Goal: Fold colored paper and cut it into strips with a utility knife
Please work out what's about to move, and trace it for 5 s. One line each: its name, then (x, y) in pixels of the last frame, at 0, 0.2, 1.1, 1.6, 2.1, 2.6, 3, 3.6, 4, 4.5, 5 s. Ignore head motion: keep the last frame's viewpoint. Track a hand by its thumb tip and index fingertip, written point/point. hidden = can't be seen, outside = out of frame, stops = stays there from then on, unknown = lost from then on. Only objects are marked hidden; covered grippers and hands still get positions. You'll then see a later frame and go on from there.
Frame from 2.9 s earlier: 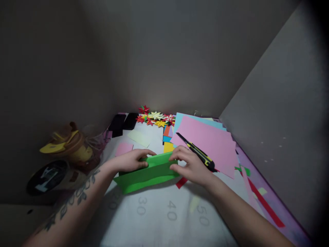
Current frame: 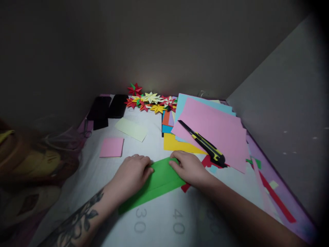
green folded paper sheet: (154, 182) (155, 182) (153, 182) (152, 183) (152, 183) (151, 183) (151, 181) (150, 182) (150, 179) (151, 183) (151, 198)
left hand: (151, 169)/(149, 170) (154, 165)/(152, 169) (152, 163)/(150, 169) (139, 168)/(136, 171) (122, 172)/(121, 178) (125, 173)/(133, 166) (128, 178)/(143, 175) unknown
right hand: (171, 162)/(172, 163) (171, 162)/(171, 162) (170, 155)/(170, 157) (170, 155)/(171, 155) (169, 156)/(171, 157) (170, 156)/(171, 155) (140, 215)/(143, 181) (144, 217)/(149, 182) (102, 246)/(113, 198) (184, 189)/(185, 169) (177, 175)/(173, 157)

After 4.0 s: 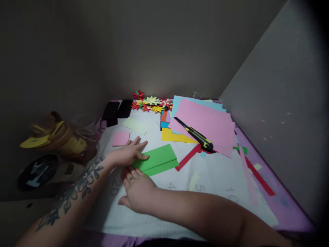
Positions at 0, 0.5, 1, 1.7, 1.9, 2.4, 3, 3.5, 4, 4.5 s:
green folded paper sheet: (151, 162) (152, 164) (151, 174) (161, 149) (161, 149) (158, 155) (153, 141) (148, 166) (151, 166) (152, 165)
left hand: (136, 158)/(147, 159) (148, 161)/(151, 152) (150, 169)/(149, 158) (135, 154)/(136, 152) (138, 155)/(140, 154) (129, 155)/(135, 155) (141, 150)/(125, 136) (139, 154)/(143, 147) (138, 170)/(141, 164) (138, 171)/(141, 165)
right hand: (116, 202)/(123, 175) (177, 169)/(179, 155) (172, 158)/(169, 144) (184, 145)/(182, 142) (188, 145)/(186, 143) (186, 145)/(184, 146) (164, 145)/(167, 149) (172, 160)/(170, 162) (165, 168)/(159, 158) (164, 167)/(159, 161)

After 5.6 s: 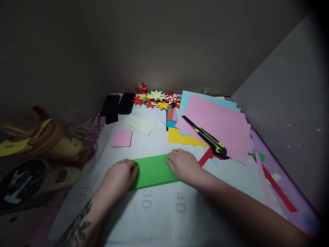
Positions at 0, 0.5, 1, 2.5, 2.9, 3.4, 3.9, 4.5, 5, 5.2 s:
left hand: (136, 167)/(133, 172) (135, 168)/(134, 170) (141, 171)/(150, 168) (140, 168)/(150, 170) (141, 172)/(149, 174) (145, 171)/(150, 169) (135, 171)/(151, 168) (140, 190)/(140, 166) (150, 174)/(157, 162) (150, 174)/(157, 160)
right hand: (168, 160)/(171, 162) (168, 160)/(170, 160) (154, 185)/(154, 169) (150, 202)/(146, 192) (144, 205)/(138, 192) (131, 212)/(127, 192) (188, 192)/(190, 179) (177, 186)/(175, 162) (172, 163)/(170, 159) (172, 158)/(173, 160)

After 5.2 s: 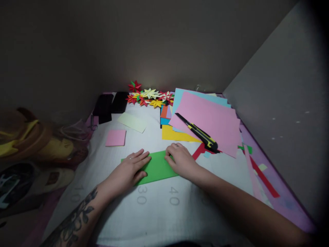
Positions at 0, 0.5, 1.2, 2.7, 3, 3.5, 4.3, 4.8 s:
green folded paper sheet: (152, 168) (149, 166) (150, 167) (150, 156) (149, 157) (147, 157) stops
black and yellow utility knife: (200, 134) (200, 134) (200, 134) (197, 144) (199, 147) (199, 154) (201, 161) (199, 163)
left hand: (145, 172)/(151, 158) (139, 183)/(160, 168) (142, 180)/(144, 159) (159, 162)/(157, 140) (160, 161)/(163, 145) (161, 160)/(166, 157) (150, 167)/(162, 155) (155, 164)/(162, 154)
right hand: (166, 156)/(167, 158) (155, 180)/(155, 158) (151, 210)/(155, 174) (206, 145)/(196, 138) (206, 148)/(194, 143) (205, 155)/(192, 151) (210, 165)/(194, 155) (207, 167)/(193, 158)

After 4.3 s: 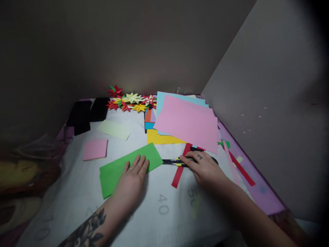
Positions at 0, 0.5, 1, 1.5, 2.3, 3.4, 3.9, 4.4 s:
black and yellow utility knife: (187, 162) (185, 165) (182, 166) (183, 170) (178, 175) (174, 176) (170, 176) (170, 177)
left hand: (136, 177)/(148, 162) (140, 173)/(148, 161) (141, 173)/(148, 161) (141, 173)/(148, 162) (136, 174)/(147, 162) (129, 178)/(144, 167) (129, 178)/(145, 168) (120, 176)/(124, 173)
right hand: (195, 165)/(180, 157) (193, 168)/(179, 160) (192, 171)/(178, 163) (190, 173)/(176, 164) (188, 177)/(173, 168) (184, 181)/(168, 170) (179, 181)/(164, 171) (179, 182)/(164, 171)

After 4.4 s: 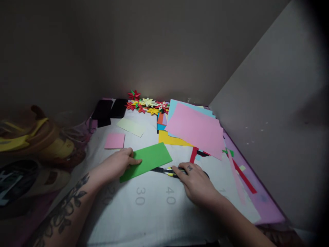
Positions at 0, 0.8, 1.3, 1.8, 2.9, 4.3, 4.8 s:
black and yellow utility knife: (178, 173) (171, 172) (171, 174) (168, 176) (161, 177) (158, 180) (155, 182)
right hand: (186, 178)/(173, 167) (180, 178)/(167, 167) (178, 179)/(165, 168) (176, 181)/(162, 170) (170, 185)/(157, 172) (167, 186)/(152, 175) (163, 187)/(149, 177)

